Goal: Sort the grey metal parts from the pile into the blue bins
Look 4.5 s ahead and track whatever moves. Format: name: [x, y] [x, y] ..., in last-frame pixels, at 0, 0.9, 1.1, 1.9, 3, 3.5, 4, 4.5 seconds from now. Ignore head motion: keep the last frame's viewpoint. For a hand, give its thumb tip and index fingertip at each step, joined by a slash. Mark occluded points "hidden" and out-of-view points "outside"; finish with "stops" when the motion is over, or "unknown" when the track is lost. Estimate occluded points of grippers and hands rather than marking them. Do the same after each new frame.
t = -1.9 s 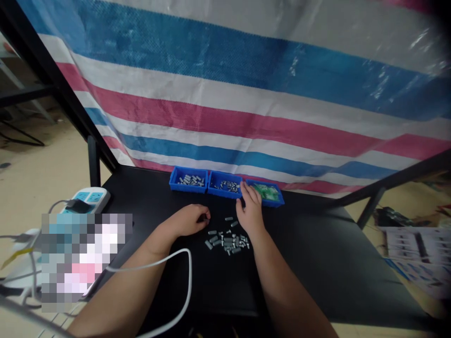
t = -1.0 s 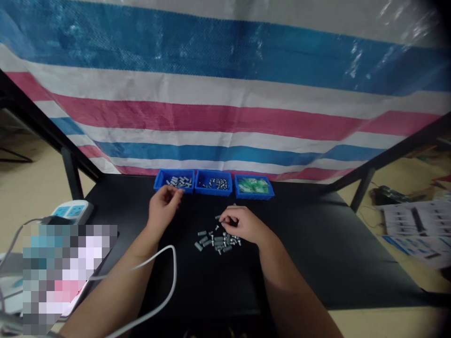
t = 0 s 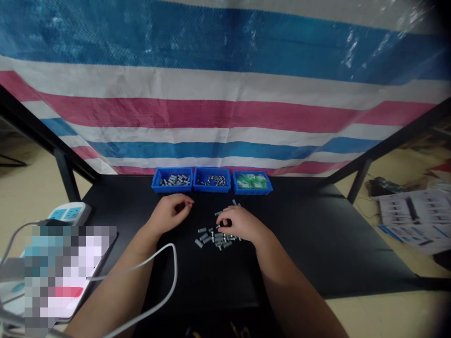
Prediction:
grey metal sleeve: [202, 230] [203, 229] [202, 228] [166, 184] hidden hidden hidden hidden
grey metal sleeve: [199, 243] [199, 243] [199, 243] [199, 243] [199, 243] [199, 245] [197, 237] [170, 187]
grey metal sleeve: [204, 238] [204, 238] [204, 238] [204, 238] [204, 238] [204, 238] [202, 230] [200, 229]
left hand: [190, 206]/[193, 203] [198, 233]/[203, 228] [196, 229]/[203, 227] [169, 183]/[165, 178] [198, 231]/[198, 224] [197, 248]/[199, 236] [196, 240]/[197, 238] [174, 185]/[169, 185]
right hand: [220, 229]/[219, 226] [221, 193]/[219, 184] [228, 193]/[224, 189] [241, 197]/[238, 196] [229, 202]/[225, 200] [223, 200]/[217, 196] [209, 230]/[206, 228] [214, 225]/[212, 225]

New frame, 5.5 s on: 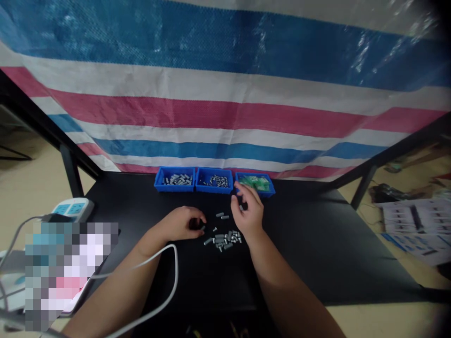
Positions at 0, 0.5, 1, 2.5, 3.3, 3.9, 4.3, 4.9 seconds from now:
grey metal sleeve: [203, 227] [202, 227] [200, 213] hidden hidden hidden hidden hidden
grey metal sleeve: [208, 241] [208, 241] [208, 241] [207, 241] [208, 224] [165, 176] hidden hidden
left hand: [202, 232]/[206, 225] [198, 232]/[206, 225] [198, 214]/[198, 207] [209, 239]/[208, 229] [205, 227]/[204, 226] [167, 181]/[164, 178] [179, 190]/[179, 190] [197, 205]/[199, 205]
right hand: [235, 196]/[234, 182] [222, 204]/[217, 198] [214, 231]/[212, 230] [234, 192]/[235, 184] [213, 212]/[209, 207] [221, 216]/[219, 216] [214, 243]/[211, 240] [215, 219]/[213, 220]

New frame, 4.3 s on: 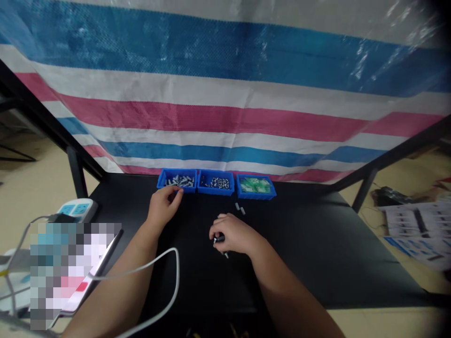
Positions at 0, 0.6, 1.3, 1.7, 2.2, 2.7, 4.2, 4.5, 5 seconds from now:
pile of grey metal parts: [221, 242] [221, 242] [221, 242] [221, 242] [221, 242] [221, 242] [221, 242] [221, 242] [244, 248]
grey metal sleeve: hidden hidden [220, 229] [221, 229] [190, 195] [180, 180] hidden hidden hidden
left hand: [182, 191]/[182, 191] [199, 206]/[201, 207] [204, 215]/[207, 216] [215, 232]/[226, 230] [193, 197]/[190, 197] [180, 184]/[176, 179] [207, 220]/[215, 219] [215, 227]/[228, 221] [239, 267]/[239, 218]
right hand: [216, 244]/[213, 241] [217, 220]/[215, 221] [229, 198]/[226, 194] [227, 208]/[222, 207] [227, 228]/[227, 225] [229, 242]/[228, 239] [243, 197]/[241, 194] [239, 222]/[242, 220] [243, 216]/[247, 214]

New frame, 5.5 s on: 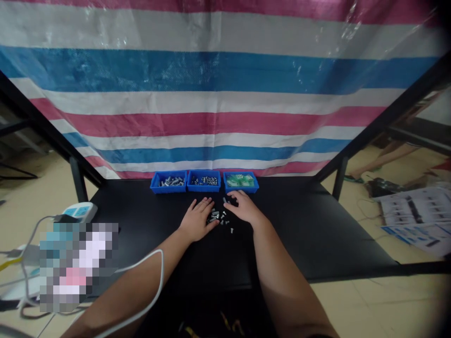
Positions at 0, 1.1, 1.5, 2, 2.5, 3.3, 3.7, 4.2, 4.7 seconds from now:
pile of grey metal parts: [219, 218] [201, 206] [207, 207] stops
left hand: [218, 222]/[216, 203] [194, 213]/[196, 204] [192, 211]/[195, 207] [194, 209]/[196, 208] [191, 206]/[195, 205] [192, 208]/[196, 208] [192, 206]/[195, 206] [191, 197]/[191, 197] [194, 182]/[197, 178]
right hand: [225, 206]/[227, 196] [199, 215]/[200, 199] [215, 213]/[215, 199] [222, 209]/[218, 207] [222, 201]/[219, 203] [215, 195]/[215, 184] [222, 204]/[221, 204] [223, 203]/[222, 204] [224, 204]/[220, 201]

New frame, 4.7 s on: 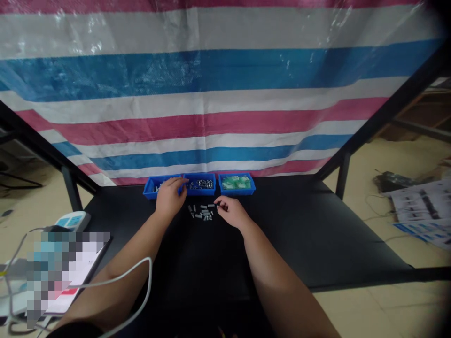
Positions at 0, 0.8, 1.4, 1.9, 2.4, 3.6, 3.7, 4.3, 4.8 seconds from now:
left hand: [185, 186]/[189, 183] [182, 213]/[196, 207] [194, 218]/[206, 213] [201, 214]/[206, 204] [193, 216]/[198, 206] [186, 217]/[194, 214] [186, 217]/[193, 214] [185, 217]/[193, 215] [187, 215]/[191, 211]
right hand: [218, 208]/[214, 205] [218, 207]/[213, 207] [218, 207]/[213, 208] [217, 207]/[213, 207] [218, 209]/[211, 211] [214, 218]/[203, 220] [214, 219]/[202, 220] [209, 215]/[199, 214] [212, 209]/[205, 208]

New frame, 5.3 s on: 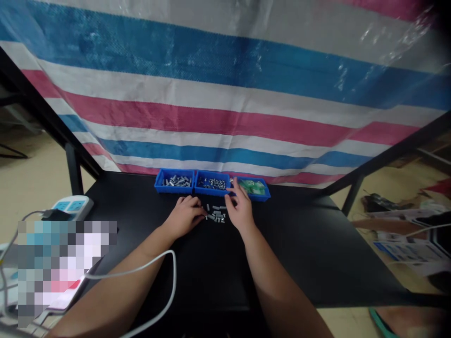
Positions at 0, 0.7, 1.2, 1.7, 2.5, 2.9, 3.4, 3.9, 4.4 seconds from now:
grey metal sleeve: hidden hidden hidden hidden [179, 184] [175, 183] [202, 210] stops
left hand: [203, 216]/[207, 215] [206, 214]/[209, 215] [203, 210]/[206, 211] [200, 214]/[205, 205] [184, 189]/[181, 179] [181, 186]/[175, 176] [201, 212]/[205, 204] stops
right hand: [229, 196]/[234, 178] [214, 212]/[209, 207] [234, 194]/[235, 191] [231, 204]/[225, 201] [229, 217]/[224, 214] [229, 219]/[224, 216] [228, 220]/[225, 215] [225, 225]/[224, 215] [223, 224]/[223, 215]

